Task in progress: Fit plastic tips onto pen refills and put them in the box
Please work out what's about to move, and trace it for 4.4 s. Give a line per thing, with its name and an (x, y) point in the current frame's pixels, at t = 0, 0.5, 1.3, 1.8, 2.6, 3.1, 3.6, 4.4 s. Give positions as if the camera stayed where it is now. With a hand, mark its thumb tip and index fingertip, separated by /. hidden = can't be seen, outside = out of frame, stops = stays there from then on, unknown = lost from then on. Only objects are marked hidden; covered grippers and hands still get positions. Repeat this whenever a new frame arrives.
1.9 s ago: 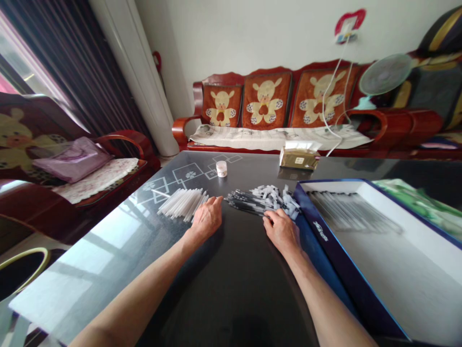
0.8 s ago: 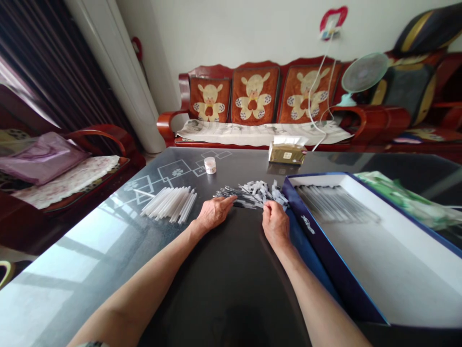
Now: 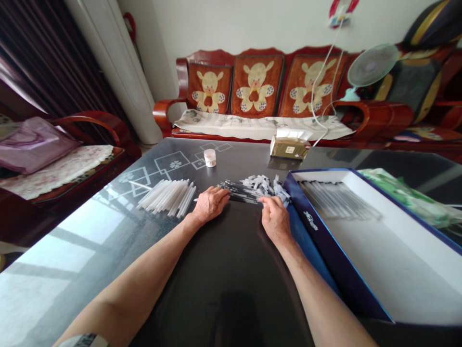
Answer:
translucent pen barrel: (210, 199) (215, 202) (224, 205) stops
grey plastic pen cap: hidden hidden hidden (273, 202) (254, 204) (253, 209) (250, 210) (261, 216)
left hand: (229, 196)/(230, 194) (231, 205)/(238, 200) (240, 207)/(247, 200) (238, 206)/(246, 200) (241, 207)/(247, 201) (243, 211)/(249, 204) (244, 212)/(248, 207) (241, 209)/(245, 206)
right hand: (267, 205)/(258, 200) (269, 203)/(262, 201) (255, 200)/(256, 199) (276, 205)/(270, 199) (260, 208)/(257, 201) (254, 210)/(250, 206) (254, 210)/(252, 207) (279, 208)/(276, 204)

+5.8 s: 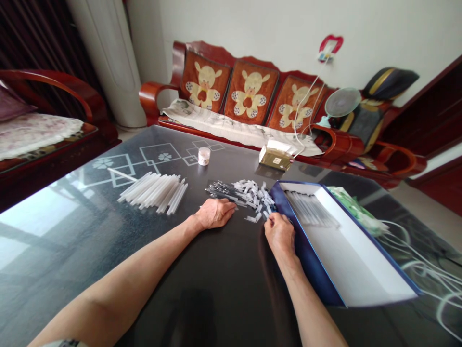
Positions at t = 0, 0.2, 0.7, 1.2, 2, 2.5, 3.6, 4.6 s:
small plastic pen tip: (266, 216) (267, 214) (240, 207) stops
right hand: (270, 219)/(268, 218) (271, 219)/(267, 216) (244, 210)/(241, 207) (244, 211)/(239, 208) (241, 212)/(237, 207) (243, 207)/(238, 203) (240, 209)/(237, 215) (241, 208)/(237, 216)

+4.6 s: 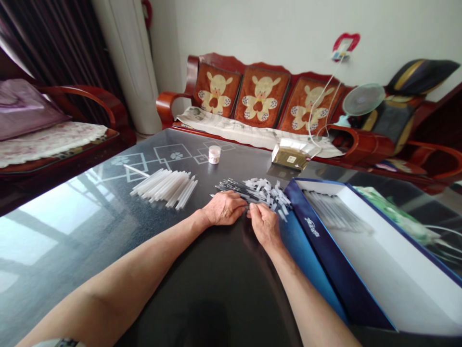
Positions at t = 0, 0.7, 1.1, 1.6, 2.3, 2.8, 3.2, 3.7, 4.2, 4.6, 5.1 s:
translucent pen barrel: (230, 200) (230, 200) (230, 201) (239, 192) (245, 194) (244, 200) (246, 202) (246, 205) (246, 205) (247, 204) (280, 196)
grey plastic pen cap: hidden hidden hidden hidden hidden (266, 209) (261, 207) (255, 208) (250, 207) hidden hidden
left hand: (244, 208)/(245, 207) (244, 208)/(245, 209) (245, 208)/(245, 209) (239, 186)/(234, 200) (241, 196)/(241, 194) (242, 204)/(243, 202) (243, 206)/(246, 201) (244, 208)/(245, 206) (245, 207)/(243, 209) (245, 208)/(244, 208) (238, 193)/(242, 174)
right hand: (253, 203)/(249, 213) (254, 202)/(249, 213) (251, 204)/(248, 213) (256, 201)/(252, 204) (271, 205)/(266, 201) (265, 214)/(263, 209) (261, 209)/(257, 205) (258, 209)/(253, 206) (256, 209)/(249, 206) (253, 211)/(248, 206) (283, 198)/(280, 195)

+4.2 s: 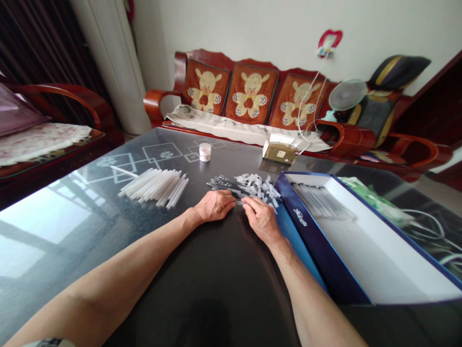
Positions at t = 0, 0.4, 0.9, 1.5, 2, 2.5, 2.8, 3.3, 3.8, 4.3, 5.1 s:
translucent pen barrel: (237, 200) (238, 200) (269, 190) hidden hidden hidden hidden hidden hidden hidden hidden
translucent pen barrel: hidden hidden hidden hidden hidden hidden (203, 197) (211, 200) (217, 189) (220, 185) (217, 191)
black pen refill: hidden hidden hidden hidden hidden hidden hidden hidden (229, 209) (237, 197) (241, 196)
left hand: (236, 203)/(235, 205) (236, 203)/(236, 203) (228, 188)/(231, 169) (225, 188)/(232, 180) (223, 190)/(228, 186) (207, 181)/(209, 173) (198, 184)/(202, 185) (208, 196)/(215, 198) (216, 190)/(221, 189) (223, 187)/(227, 181) (224, 193)/(232, 191)
right hand: (247, 204)/(239, 201) (243, 205)/(239, 201) (272, 191)/(268, 189) (306, 202)/(308, 208) (248, 210)/(242, 208) (247, 211)/(241, 210) (249, 209)/(242, 206) (241, 212)/(236, 202) (243, 211)/(239, 203) (249, 207)/(246, 208) (254, 207)/(249, 203)

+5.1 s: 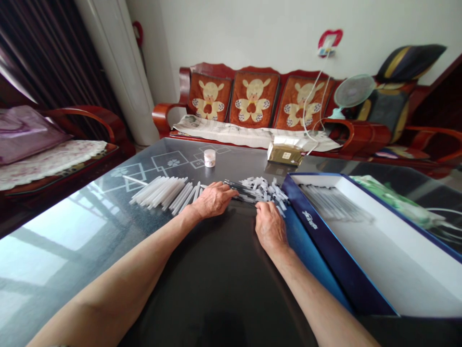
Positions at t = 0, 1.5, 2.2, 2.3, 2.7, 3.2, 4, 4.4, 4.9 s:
translucent pen barrel: (222, 196) (228, 203) (228, 205) (229, 205) (227, 204) (226, 204) stops
black pen refill: (246, 200) (256, 202) (252, 204) (253, 204) hidden hidden hidden hidden hidden
pile of grey plastic caps and tips: (264, 190) (264, 190) (264, 190) (264, 190) (264, 190) (260, 189) (267, 197) (272, 197) (282, 209)
left hand: (229, 197)/(238, 195) (246, 207)/(250, 199) (247, 209)/(248, 205) (247, 209)/(248, 205) (246, 209)/(248, 204) (244, 205)/(246, 203) (244, 206)/(245, 204) (241, 205)/(241, 205) (240, 205)/(241, 204)
right hand: (260, 210)/(255, 207) (265, 207)/(264, 205) (259, 203)/(258, 200) (260, 203)/(259, 201) (273, 209)/(267, 205) (250, 181)/(245, 178) (263, 186)/(260, 190) (270, 196)/(266, 195) (271, 202)/(266, 201)

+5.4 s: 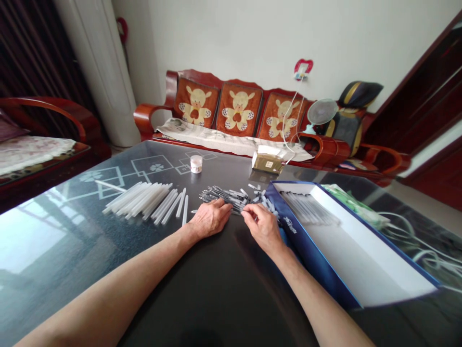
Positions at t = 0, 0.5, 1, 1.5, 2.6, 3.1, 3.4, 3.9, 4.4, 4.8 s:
translucent pen barrel: (212, 210) (213, 211) (214, 212) (213, 212) (216, 208) (226, 204) (222, 196) (225, 207) (234, 210) (233, 209)
left hand: (230, 213)/(231, 209) (231, 213)/(233, 210) (232, 215)/(231, 214) (232, 214)/(228, 217) (231, 214)/(232, 215) (230, 205)/(226, 207) (228, 197)/(226, 203) (223, 197)/(226, 193) (229, 211)/(229, 206) (229, 211)/(230, 208)
right hand: (245, 211)/(242, 211) (240, 210)/(238, 207) (238, 212)/(234, 208) (235, 213)/(233, 211) (237, 209)/(235, 216) (242, 207)/(239, 210) (233, 214)/(230, 217) (238, 215)/(232, 213) (254, 215)/(253, 214) (256, 219)/(253, 216)

